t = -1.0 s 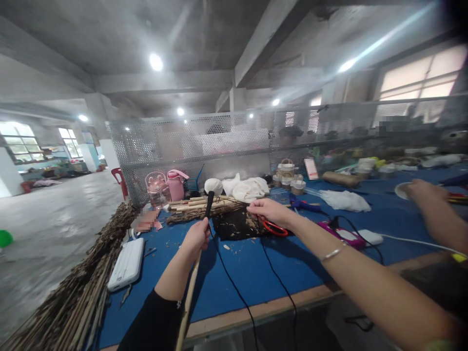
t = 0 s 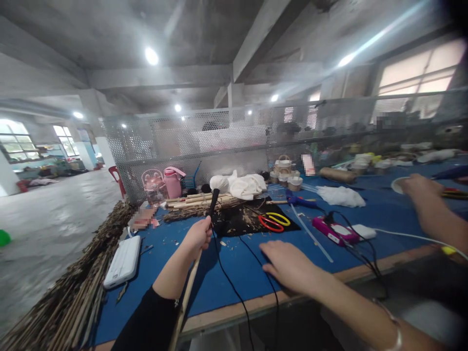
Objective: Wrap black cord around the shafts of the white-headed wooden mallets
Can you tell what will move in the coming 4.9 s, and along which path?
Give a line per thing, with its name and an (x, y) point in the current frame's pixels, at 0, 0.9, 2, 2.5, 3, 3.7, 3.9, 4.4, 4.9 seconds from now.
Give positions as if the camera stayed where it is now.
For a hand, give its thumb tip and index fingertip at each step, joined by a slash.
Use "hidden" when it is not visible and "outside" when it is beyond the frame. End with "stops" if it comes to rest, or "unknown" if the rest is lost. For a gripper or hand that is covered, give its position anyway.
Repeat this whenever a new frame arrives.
white-headed wooden mallet: (202, 246) (202, 244) (205, 242) (205, 242) (206, 242) (202, 246) (204, 245) (209, 243) (216, 243)
black cord: (231, 283) (239, 265) (244, 266) (244, 267) (241, 270) (244, 272) (245, 272) stops
left hand: (211, 215)/(211, 226) (212, 208)/(213, 217) (217, 214)/(211, 216) (212, 214)/(212, 216) (213, 213)/(209, 217) (212, 218)/(210, 220) (213, 216)/(211, 219) (220, 214)/(216, 216) (222, 212)/(221, 222)
right hand: (265, 270)/(259, 262) (219, 218)/(215, 215) (219, 216)/(217, 219) (217, 215)/(215, 220) (217, 217)/(217, 219) (216, 220)/(217, 220) (214, 214)/(217, 217) (217, 212)/(219, 217) (218, 213)/(215, 215)

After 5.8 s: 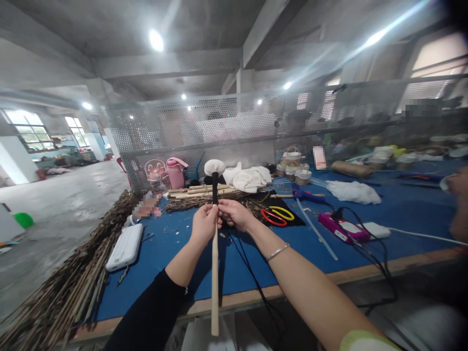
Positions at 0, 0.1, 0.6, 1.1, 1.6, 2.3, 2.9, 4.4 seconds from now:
white-headed wooden mallet: (215, 236) (215, 234) (218, 236) (217, 235) (211, 238) (204, 241) (202, 242) hidden
left hand: (219, 205)/(219, 210) (221, 204)/(221, 210) (225, 209)/(218, 211) (221, 207)/(220, 210) (216, 207)/(214, 213) (215, 211)/(211, 217) (212, 210)/(210, 218) unknown
right hand: (217, 206)/(217, 208) (218, 205)/(217, 207) (217, 204)/(218, 208) (219, 205)/(220, 209) (214, 209)/(214, 211) (212, 210)/(210, 206) (213, 215)/(215, 209) (217, 207)/(213, 208)

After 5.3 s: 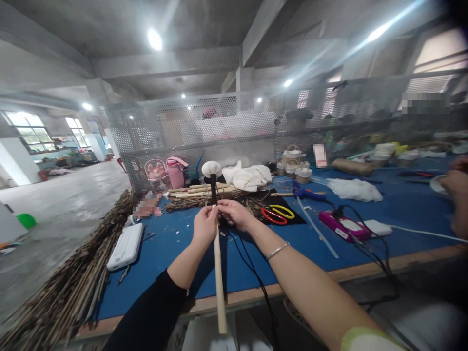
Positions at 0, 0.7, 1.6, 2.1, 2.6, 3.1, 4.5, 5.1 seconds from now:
left hand: (218, 206)/(220, 211) (224, 211)/(219, 213) (221, 208)/(220, 212) (223, 210)/(216, 208) (223, 214)/(221, 215) (227, 213)/(222, 217) (229, 217)/(224, 220) (229, 218)/(226, 221)

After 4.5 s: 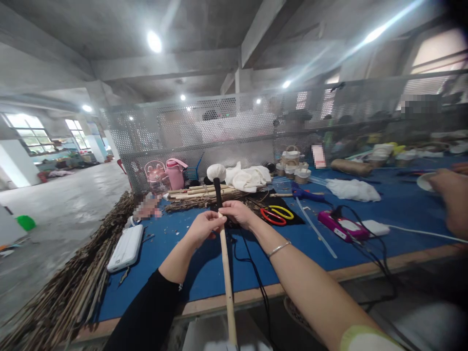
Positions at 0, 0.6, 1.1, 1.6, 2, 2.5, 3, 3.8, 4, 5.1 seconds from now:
white-headed wooden mallet: (224, 243) (223, 242) (224, 238) (226, 237) (218, 240) (224, 242) (222, 240) (222, 247) (221, 247) (205, 244)
black cord: (252, 261) (252, 259) (252, 258) (253, 259) (252, 258) (251, 259) (251, 259) (251, 259) (251, 259) (242, 263)
left hand: (228, 218)/(223, 221) (229, 219)/(226, 222) (228, 216)/(223, 219) (228, 217)/(228, 218) (230, 217)/(221, 220) (226, 211)/(224, 218) (227, 216)/(220, 221) (226, 217)/(221, 225) (227, 217)/(222, 223) (213, 209)/(216, 215)

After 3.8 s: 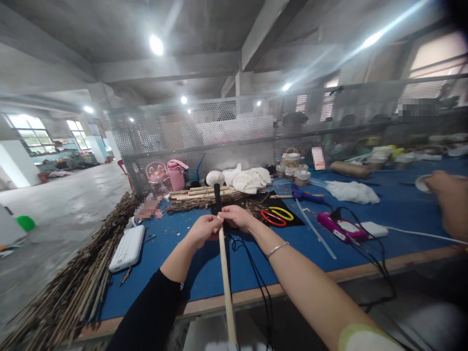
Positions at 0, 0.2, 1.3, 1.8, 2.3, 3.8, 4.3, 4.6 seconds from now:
white-headed wooden mallet: (222, 248) (222, 247) (206, 244) (206, 243) (200, 240) (208, 235) (215, 233) (212, 233)
black cord: (251, 259) (252, 259) (243, 264) (241, 263) (242, 264) (246, 262) stops
left hand: (226, 218)/(222, 225) (228, 218)/(223, 224) (213, 209)/(216, 216) (215, 209)/(217, 217) (211, 209)/(211, 216) (220, 208)/(217, 215) stops

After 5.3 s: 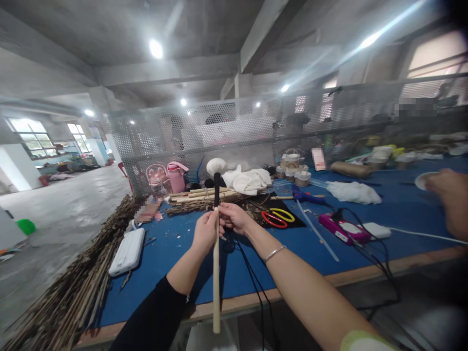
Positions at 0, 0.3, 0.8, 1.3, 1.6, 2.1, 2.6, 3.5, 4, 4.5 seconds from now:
white-headed wooden mallet: (217, 235) (214, 240) (218, 244) (214, 245) (216, 243) (213, 243) (212, 240) (217, 236) (214, 239) (219, 238)
left hand: (219, 209)/(222, 220) (223, 214)/(216, 213) (219, 213)/(220, 216) (221, 219)/(218, 219) (219, 214)/(219, 217) (220, 219)/(214, 215) (220, 217)/(219, 214) (221, 211)/(220, 212) stops

